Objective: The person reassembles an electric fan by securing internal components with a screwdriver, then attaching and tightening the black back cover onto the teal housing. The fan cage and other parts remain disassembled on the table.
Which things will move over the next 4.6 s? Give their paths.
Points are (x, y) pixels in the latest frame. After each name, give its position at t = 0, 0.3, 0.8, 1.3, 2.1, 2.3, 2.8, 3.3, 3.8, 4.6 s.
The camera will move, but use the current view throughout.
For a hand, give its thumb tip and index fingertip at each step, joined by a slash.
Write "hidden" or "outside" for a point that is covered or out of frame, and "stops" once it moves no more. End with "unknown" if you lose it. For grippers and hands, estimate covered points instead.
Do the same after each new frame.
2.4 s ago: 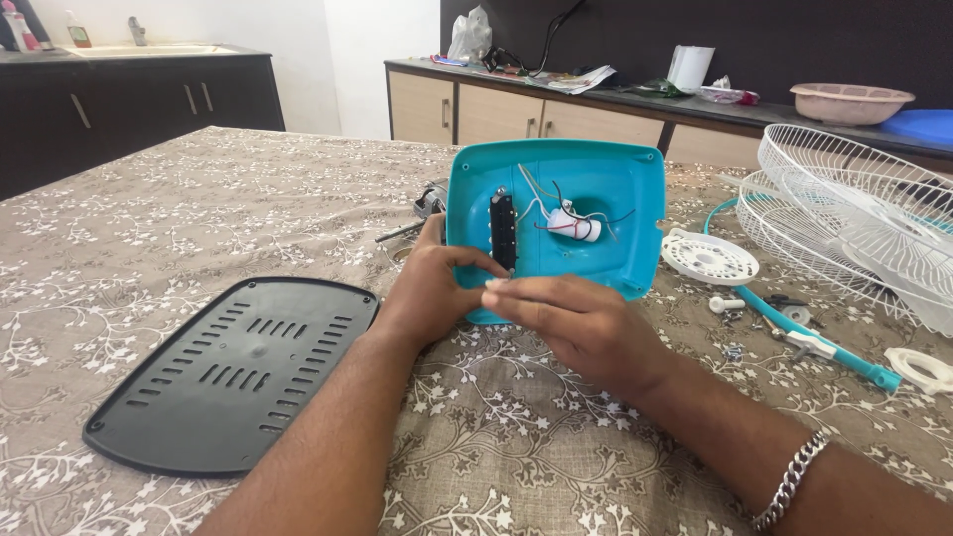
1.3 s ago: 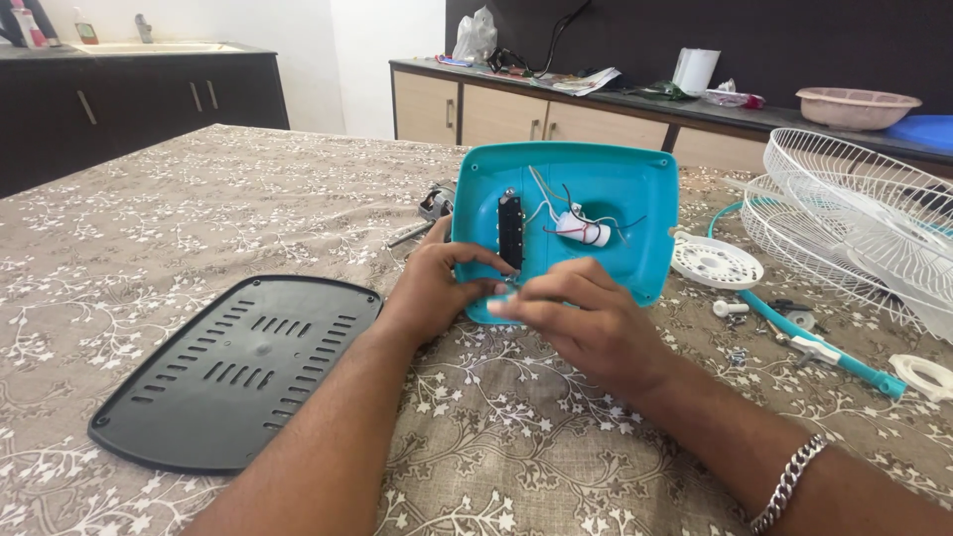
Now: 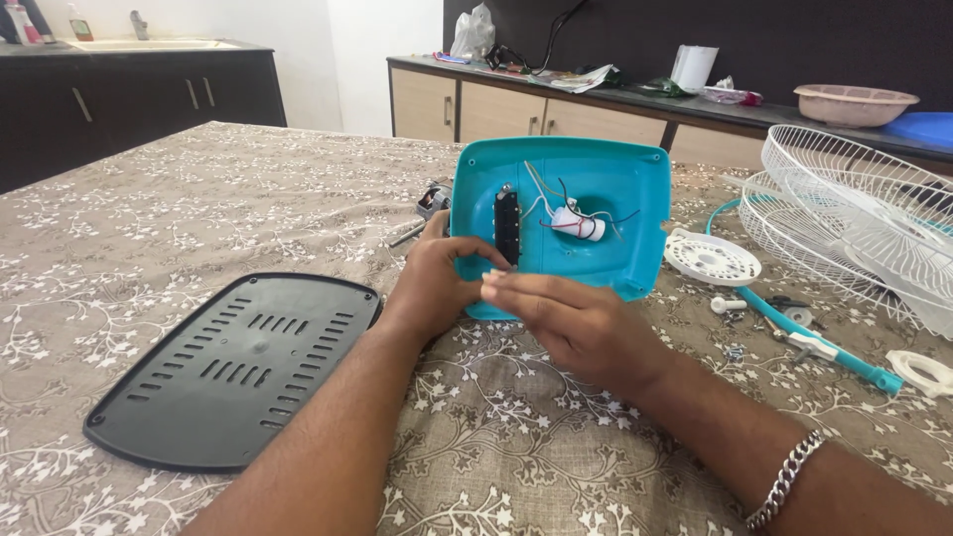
right hand: (521, 318)/(491, 294) (524, 318)/(498, 291) (530, 311)/(523, 298) (514, 319)/(499, 279) (529, 319)/(496, 297) (533, 319)/(500, 306) (532, 318)/(529, 308) (519, 314)/(503, 288) (532, 317)/(512, 306) (523, 306)/(511, 292)

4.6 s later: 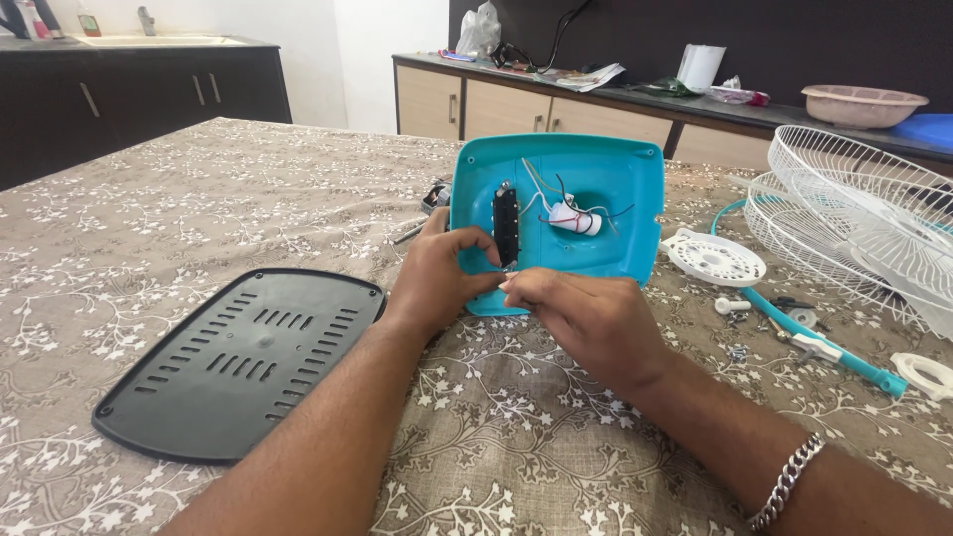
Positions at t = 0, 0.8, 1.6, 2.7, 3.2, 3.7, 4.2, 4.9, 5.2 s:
green-handled screwdriver: hidden (582, 227) (700, 349) (702, 362) stops
left hand: (499, 281)/(490, 259) (521, 290)/(488, 261) (517, 268)/(482, 221) (510, 261)/(470, 205) (509, 261)/(468, 206) (508, 261)/(467, 209) (507, 262)/(467, 210) (506, 261)/(465, 210) (506, 249)/(458, 205)
right hand: (526, 302)/(514, 287) (578, 225)/(581, 190) (646, 332)/(649, 316) (632, 504)/(599, 421) (737, 361)/(709, 329) (754, 379)/(732, 361) (756, 380)/(750, 371) (693, 339)/(689, 333) (681, 334)/(675, 325)

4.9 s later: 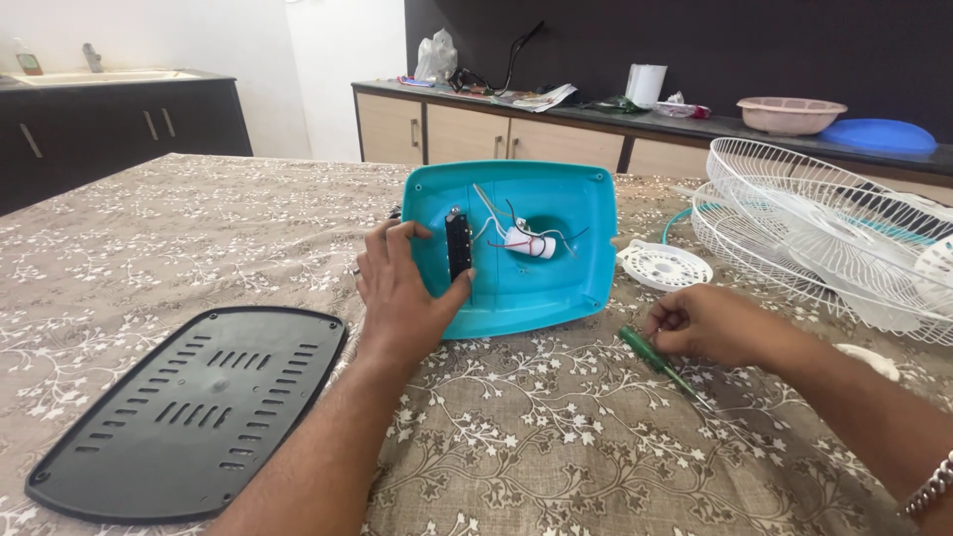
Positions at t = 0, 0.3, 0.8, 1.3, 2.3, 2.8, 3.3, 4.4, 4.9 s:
black vented cover: (203, 405) (203, 405) (203, 405) (215, 394) (210, 299) (251, 283) (517, 262) (507, 254) (503, 248)
left hand: (468, 280)/(424, 233) (466, 268)/(416, 228) (374, 238)/(336, 226) (230, 317)/(207, 312) (102, 177)/(117, 194) (178, 174)/(211, 173) (345, 182)/(403, 183) (404, 225)/(396, 198) (403, 233)/(387, 211)
right hand: (653, 343)/(650, 337) (642, 339)/(637, 331) (629, 321)/(634, 319) (592, 334)/(606, 330) (587, 334)/(606, 329) (517, 288)/(468, 345) (631, 194)/(610, 198) (620, 224)/(623, 200) (610, 232)/(615, 203)

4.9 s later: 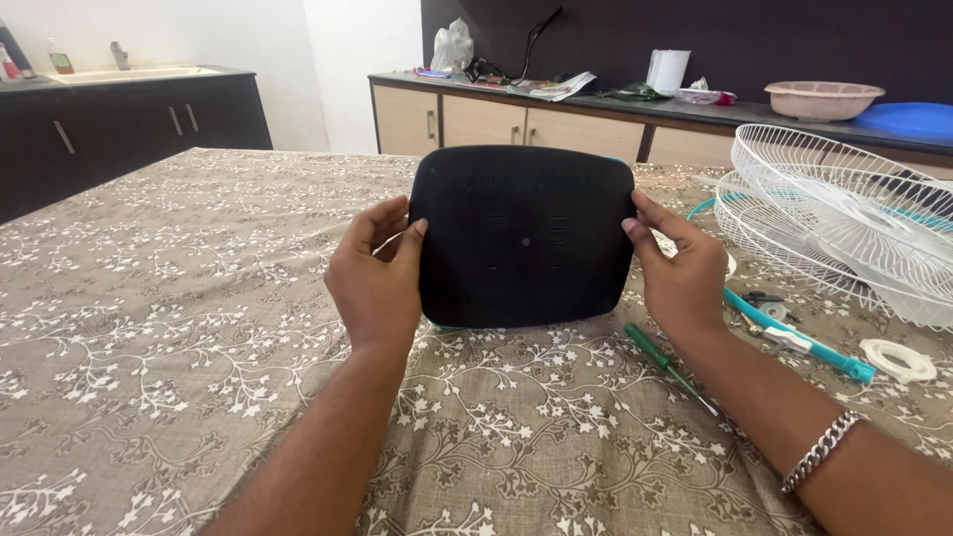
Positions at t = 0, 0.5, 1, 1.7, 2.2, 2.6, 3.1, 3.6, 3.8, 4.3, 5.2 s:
left hand: (419, 225)/(403, 203) (427, 232)/(421, 236) (428, 224)/(423, 234) (450, 230)/(424, 237) (471, 203)/(417, 171) (444, 173)/(426, 177) (435, 156)/(429, 167) (466, 341)/(396, 201) (471, 336)/(402, 194) (457, 292)/(395, 205) (399, 230)/(391, 217)
right hand: (629, 224)/(635, 194) (626, 223)/(635, 210) (626, 223)/(633, 221) (616, 218)/(611, 238) (590, 305)/(598, 222) (594, 292)/(603, 233) (583, 307)/(593, 236) (587, 322)/(607, 210) (591, 316)/(589, 228) (591, 297)/(590, 268) (607, 259)/(618, 213)

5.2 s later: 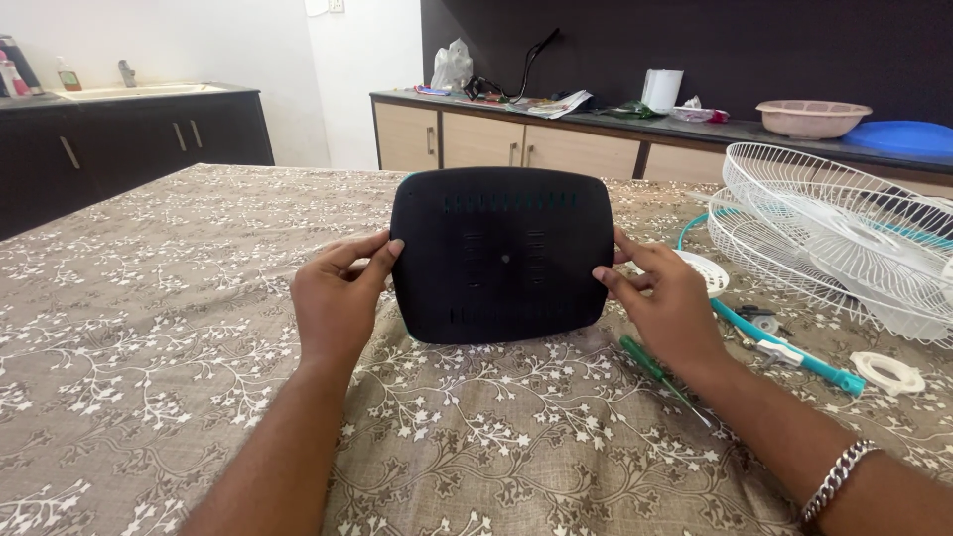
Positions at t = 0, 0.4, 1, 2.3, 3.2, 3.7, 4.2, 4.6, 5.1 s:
small silver screw: hidden hidden hidden hidden hidden hidden hidden (620, 216) (598, 198)
left hand: (397, 247)/(389, 235) (399, 233)/(385, 232) (411, 177)/(419, 185) (453, 309)/(431, 265) (591, 243)/(577, 187) (593, 243)/(573, 184) (591, 240)/(565, 178) (594, 241)/(567, 182) (591, 243)/(567, 187)
right hand: (600, 276)/(610, 230) (598, 274)/(608, 232) (594, 193)/(575, 206) (584, 309)/(578, 291) (651, 340)/(638, 329) (650, 352)/(650, 342) (650, 262)/(638, 258) (632, 217)/(622, 218) (613, 202)/(601, 198)

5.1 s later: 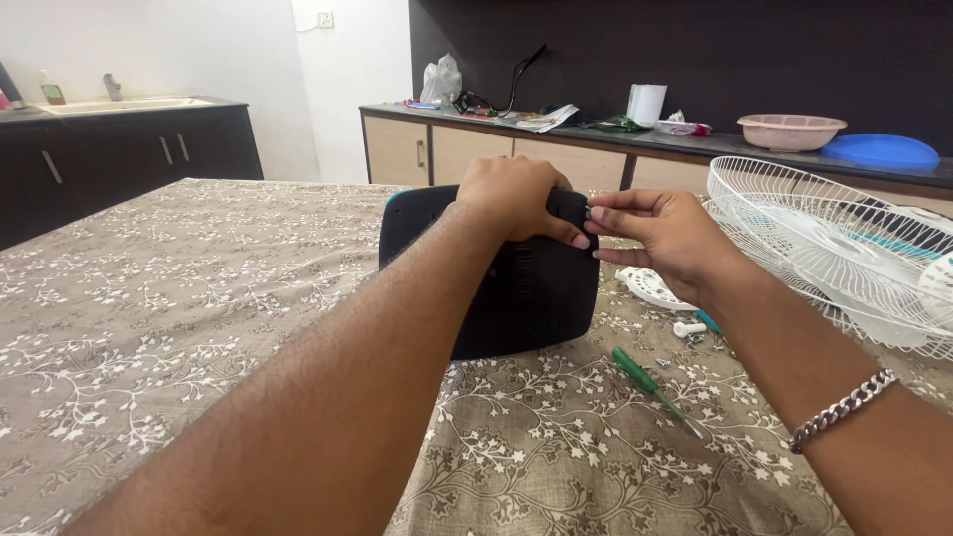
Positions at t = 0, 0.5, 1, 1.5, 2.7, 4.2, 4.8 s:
green-handled screwdriver: (655, 390) (655, 390) (655, 390) (635, 369) (616, 197) (600, 190) (600, 197)
left hand: (580, 255)/(557, 199) (579, 252)/(559, 202) (594, 230)/(578, 171) (580, 210)/(576, 196) stops
right hand: (602, 214)/(590, 210) (586, 203)/(582, 206) (596, 287)/(618, 292) (612, 352)/(608, 349) (616, 205)/(623, 182) (608, 195)/(602, 163) (599, 204)/(599, 171)

